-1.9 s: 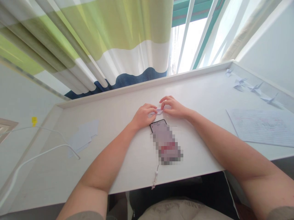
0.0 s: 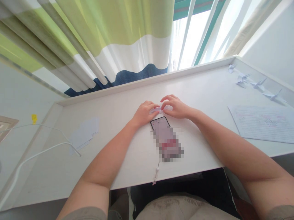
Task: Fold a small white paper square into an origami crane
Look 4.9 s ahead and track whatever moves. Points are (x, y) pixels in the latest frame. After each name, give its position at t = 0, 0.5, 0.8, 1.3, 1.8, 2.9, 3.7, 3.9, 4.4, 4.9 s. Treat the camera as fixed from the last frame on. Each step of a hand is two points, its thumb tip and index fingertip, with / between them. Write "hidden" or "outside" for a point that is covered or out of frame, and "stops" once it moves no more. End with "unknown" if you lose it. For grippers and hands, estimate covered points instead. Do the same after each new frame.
left hand: (159, 112)/(160, 108) (159, 112)/(162, 105) (158, 112)/(161, 105) (158, 112)/(161, 108) (158, 113)/(163, 113) (159, 112)/(162, 113) (156, 109)/(158, 110) (155, 110)/(158, 111) (157, 110)/(157, 113) (158, 107)/(157, 105)
right hand: (163, 111)/(162, 112) (161, 112)/(163, 114) (161, 111)/(164, 114) (162, 110)/(164, 107) (166, 107)/(165, 107) (165, 110)/(171, 111) (165, 110)/(163, 109) (165, 110)/(164, 110) (164, 105)/(172, 110) (162, 104)/(164, 107)

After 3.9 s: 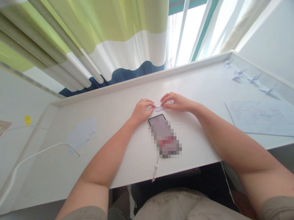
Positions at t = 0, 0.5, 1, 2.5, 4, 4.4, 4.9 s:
left hand: (153, 107)/(156, 109) (155, 108)/(155, 111) (155, 104)/(155, 103) (158, 100)/(158, 101) (159, 102)/(156, 105) (157, 99)/(156, 103) (162, 106)/(160, 103)
right hand: (163, 107)/(161, 108) (161, 103)/(169, 107) (159, 102)/(161, 105) (157, 98)/(157, 100) (156, 100)/(157, 101) (155, 101)/(156, 100) (155, 102)/(157, 101)

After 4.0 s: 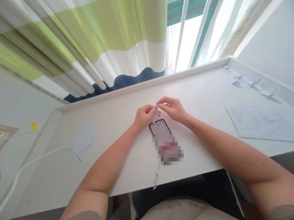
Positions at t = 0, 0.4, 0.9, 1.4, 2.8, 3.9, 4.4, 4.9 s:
small folded white paper: (156, 113) (156, 111) (156, 109) (157, 112) (158, 105) (156, 108) (157, 107) (157, 110)
left hand: (159, 107)/(157, 111) (157, 104)/(157, 108) (163, 111)/(160, 108) (163, 111)/(162, 113) (157, 105)/(157, 109) (155, 108)/(154, 113) (152, 110)/(153, 106) (156, 111)/(157, 112)
right hand: (157, 105)/(157, 106) (156, 106)/(156, 105) (155, 108)/(157, 106) (156, 106)/(158, 109) (159, 101)/(162, 105) (155, 108)/(156, 108) (159, 110)/(155, 105) (158, 111)/(158, 113)

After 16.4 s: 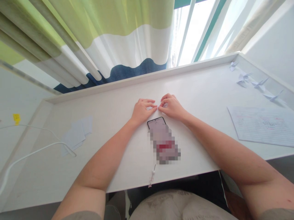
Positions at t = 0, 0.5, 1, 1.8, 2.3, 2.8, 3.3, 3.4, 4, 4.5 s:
left hand: (156, 108)/(157, 108) (156, 108)/(157, 108) (156, 108)/(157, 108) (153, 106)/(153, 106) (152, 107)/(157, 106) (158, 112)/(157, 105) (152, 100)/(154, 103) (152, 99)/(154, 105) (155, 105)/(154, 104) (154, 107)/(156, 107)
right hand: (159, 108)/(160, 110) (161, 105)/(160, 106) (163, 104)/(161, 103) (159, 108)/(154, 105) (159, 112)/(154, 109) (159, 108)/(155, 107) (156, 106)/(153, 101) (156, 104)/(154, 100) (158, 104)/(157, 102) (158, 107)/(157, 107)

